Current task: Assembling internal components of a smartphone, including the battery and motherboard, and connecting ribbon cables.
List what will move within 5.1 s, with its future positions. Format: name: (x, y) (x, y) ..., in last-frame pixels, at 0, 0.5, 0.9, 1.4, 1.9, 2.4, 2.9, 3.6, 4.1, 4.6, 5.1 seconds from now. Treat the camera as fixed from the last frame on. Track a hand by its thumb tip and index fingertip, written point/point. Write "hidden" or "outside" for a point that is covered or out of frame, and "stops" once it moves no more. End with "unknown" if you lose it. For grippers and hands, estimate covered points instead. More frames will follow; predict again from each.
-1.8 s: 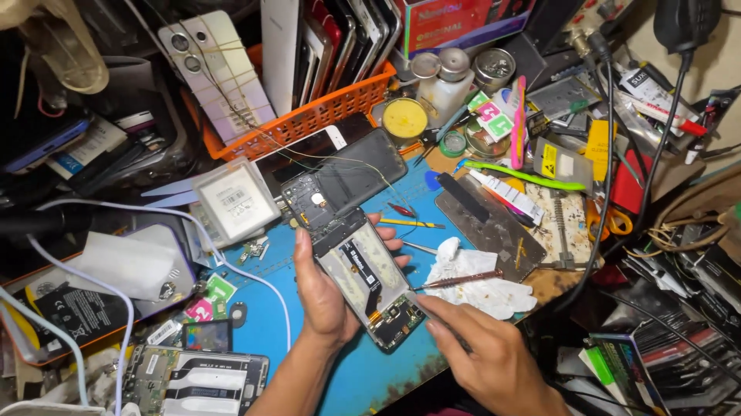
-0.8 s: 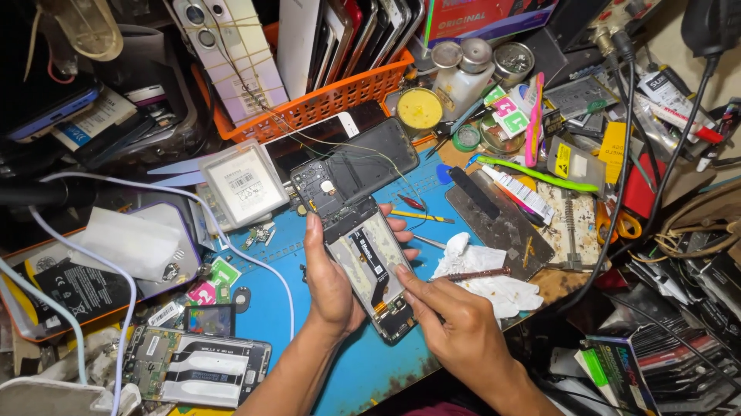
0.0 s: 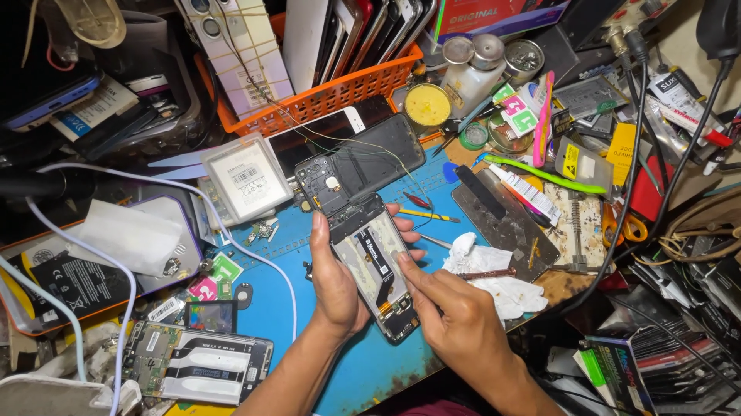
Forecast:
opened smartphone chassis: (375, 268) (376, 268) (374, 268) (378, 268) (379, 267) (376, 264) (376, 266) (379, 265) (374, 269) (333, 240) (303, 226)
crumpled white tissue: (491, 278) (491, 278) (491, 278) (491, 278) (491, 278) (491, 278) (491, 278) (491, 278) (491, 278) (480, 286) (466, 281)
reddish-brown precision screwdriver: (477, 275) (477, 275) (477, 275) (477, 275) (477, 275) (477, 275) (466, 276) (530, 256) (553, 187) (557, 193) (557, 193)
left hand: (316, 215)/(398, 208) (314, 215)/(398, 208) (314, 216)/(397, 209) (313, 215)/(397, 207) (311, 213)/(394, 207) (306, 213)/(391, 204) (303, 210)/(391, 199) (308, 207)/(391, 196) (302, 207)/(387, 197) (246, 198)/(337, 171) (202, 200)/(293, 158)
right hand: (416, 288)/(400, 257) (423, 304)/(409, 271) (409, 283)/(394, 254) (436, 267)/(433, 230) (525, 340)/(512, 305) (536, 366)/(524, 315) (495, 287)/(490, 268) (528, 267)/(519, 249) (562, 201)/(568, 174) (487, 275)/(494, 276) (474, 305)/(466, 288)

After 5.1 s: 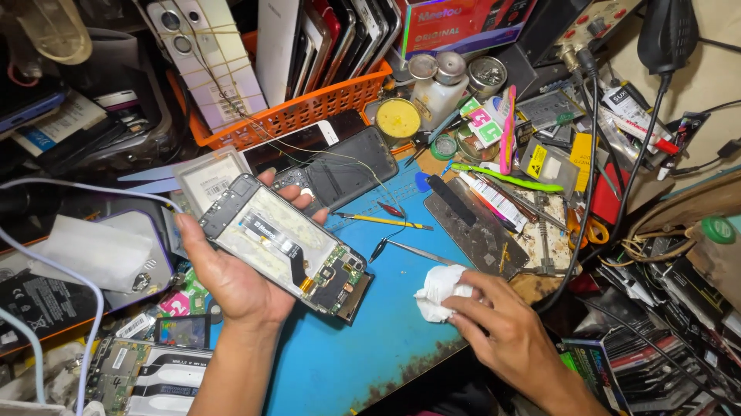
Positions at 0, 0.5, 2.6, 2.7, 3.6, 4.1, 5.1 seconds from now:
opened smartphone chassis: (281, 243) (249, 236) (283, 237) (295, 244) (233, 207) (234, 208) (285, 221)
flat phone battery: (354, 298) (340, 292) (347, 301) (341, 312) (320, 283) (359, 296) (296, 239)
crumpled white tissue: (442, 292) (409, 269) hidden hidden hidden hidden hidden
left hand: (177, 219)/(271, 176) (133, 221)/(227, 170) (208, 203)/(248, 159) (226, 206)/(264, 167) (210, 193)/(226, 165) (170, 198)/(226, 154) (268, 208)/(296, 189)
right hand: (453, 316)/(445, 299) (420, 280)/(411, 267) unknown

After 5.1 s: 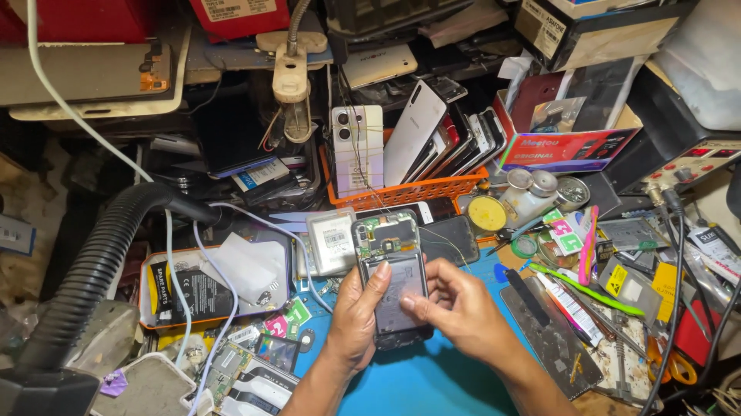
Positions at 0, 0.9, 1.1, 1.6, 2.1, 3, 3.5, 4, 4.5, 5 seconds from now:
opened smartphone chassis: (394, 278) (399, 288) (406, 294) (412, 299) (414, 301) stops
flat phone battery: (397, 296) (402, 300) (408, 309) (413, 316) (414, 319) stops
left hand: (387, 265)/(406, 254) (388, 265)/(401, 255) (393, 269)/(397, 248) (399, 276)/(408, 275) (400, 279)/(407, 280) (404, 280)/(402, 290) (402, 279)/(397, 294) (404, 278)/(407, 289) (406, 282)/(402, 298) (410, 282)/(403, 301)
right hand: (404, 302)/(412, 290) (425, 260)/(429, 229) (415, 259)/(409, 244) (413, 273)/(410, 263) (414, 275)/(411, 270) (415, 276)/(419, 259) (415, 277)/(416, 270) (415, 277)/(414, 272) (420, 278)/(421, 275) (421, 275)/(432, 253)

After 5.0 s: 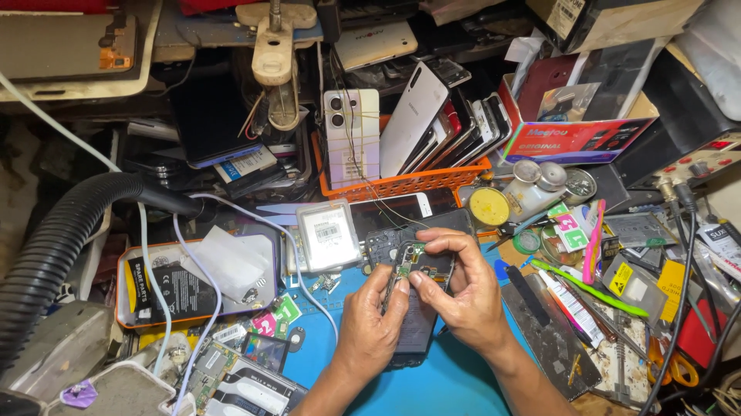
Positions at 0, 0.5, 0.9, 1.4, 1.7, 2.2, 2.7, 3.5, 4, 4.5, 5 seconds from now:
left hand: (406, 282)/(398, 302) (395, 282)/(395, 299) (399, 283)/(401, 298) (404, 285)/(405, 296) (407, 288)/(406, 301) (407, 287)/(406, 297) (403, 289)/(401, 294) (408, 294)/(408, 290) (408, 293)/(413, 287) (400, 288)/(396, 289) (402, 290)/(401, 289)
right hand: (417, 275)/(430, 252) (413, 273)/(421, 250) (414, 275)/(421, 252) (422, 278)/(425, 254) (420, 279)/(430, 256) (424, 278)/(426, 263) (416, 281)/(415, 276) (421, 280)/(440, 247) (419, 281)/(440, 245) (413, 280)/(412, 275) (412, 284)/(412, 278)

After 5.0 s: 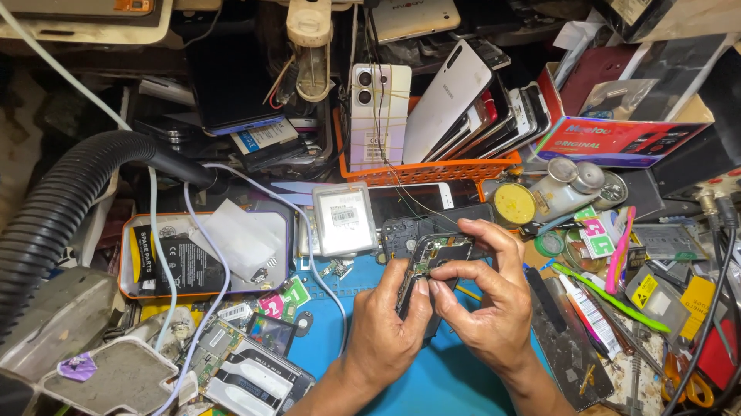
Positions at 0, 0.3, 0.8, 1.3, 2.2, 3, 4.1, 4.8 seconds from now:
opened smartphone chassis: (428, 287) (430, 288) (434, 289) (433, 290) (433, 289) (368, 266) (373, 307) (381, 319)
flat phone battery: hidden hidden hidden hidden hidden (371, 283) (374, 320) (383, 333)
black motherboard cover with white sticker: (402, 237) (402, 237) (402, 237) (402, 237) (402, 237) (402, 237) (438, 240) (398, 268)
left hand: (422, 285)/(420, 284) (424, 287)/(424, 280) (425, 289)/(427, 283) (429, 291)/(429, 286) (431, 295)/(434, 288) (359, 237)/(366, 227) (374, 272)/(352, 243) (380, 273)/(393, 276)
right hand: (434, 280)/(435, 274) (436, 281)/(436, 276) (439, 282)/(465, 253) (442, 281)/(466, 252) (444, 281)/(470, 254) (476, 253)/(472, 247) (447, 248)/(452, 242) (405, 288)/(403, 273)

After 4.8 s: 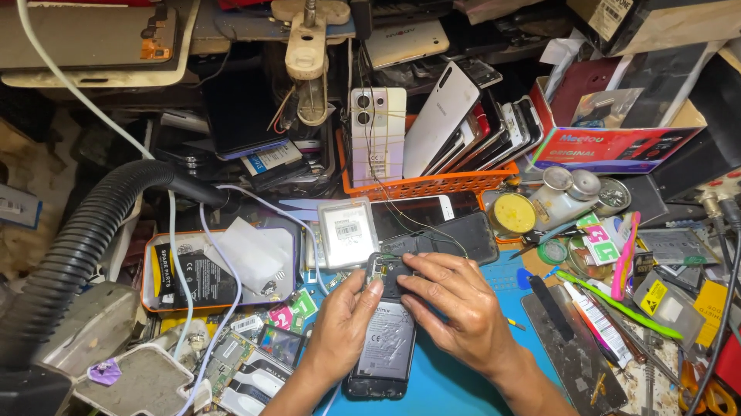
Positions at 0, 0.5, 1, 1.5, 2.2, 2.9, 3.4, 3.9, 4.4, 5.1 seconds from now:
opened smartphone chassis: (383, 327) (400, 332) (410, 325) (417, 333) (421, 349) (401, 351) (402, 355) (396, 363) (401, 364) (400, 368)
flat phone battery: (386, 341) (399, 349) (409, 341) (416, 349) (419, 366) (401, 366) (401, 372) (396, 378) stops
black motherboard cover with white sticker: (396, 277) (413, 283) (423, 277) (432, 294) (434, 307) (407, 299) (408, 309) (399, 318) stops
left hand: (381, 283)/(395, 286) (399, 288)/(409, 287) (406, 282)/(413, 294) (410, 307)/(413, 314) (433, 309)/(415, 322) (403, 290)/(417, 292) (403, 292)/(407, 305) (392, 290)/(396, 310) (406, 307)/(407, 290) (398, 302)/(397, 299)
right hand: (403, 296)/(401, 282) (410, 300)/(414, 273) (426, 289)/(428, 267) (443, 292)/(440, 278) (446, 289)/(446, 293) (430, 289)/(430, 297) (430, 293)/(434, 307) (412, 307)/(404, 295) (420, 303)/(417, 289) (414, 304)/(418, 302)

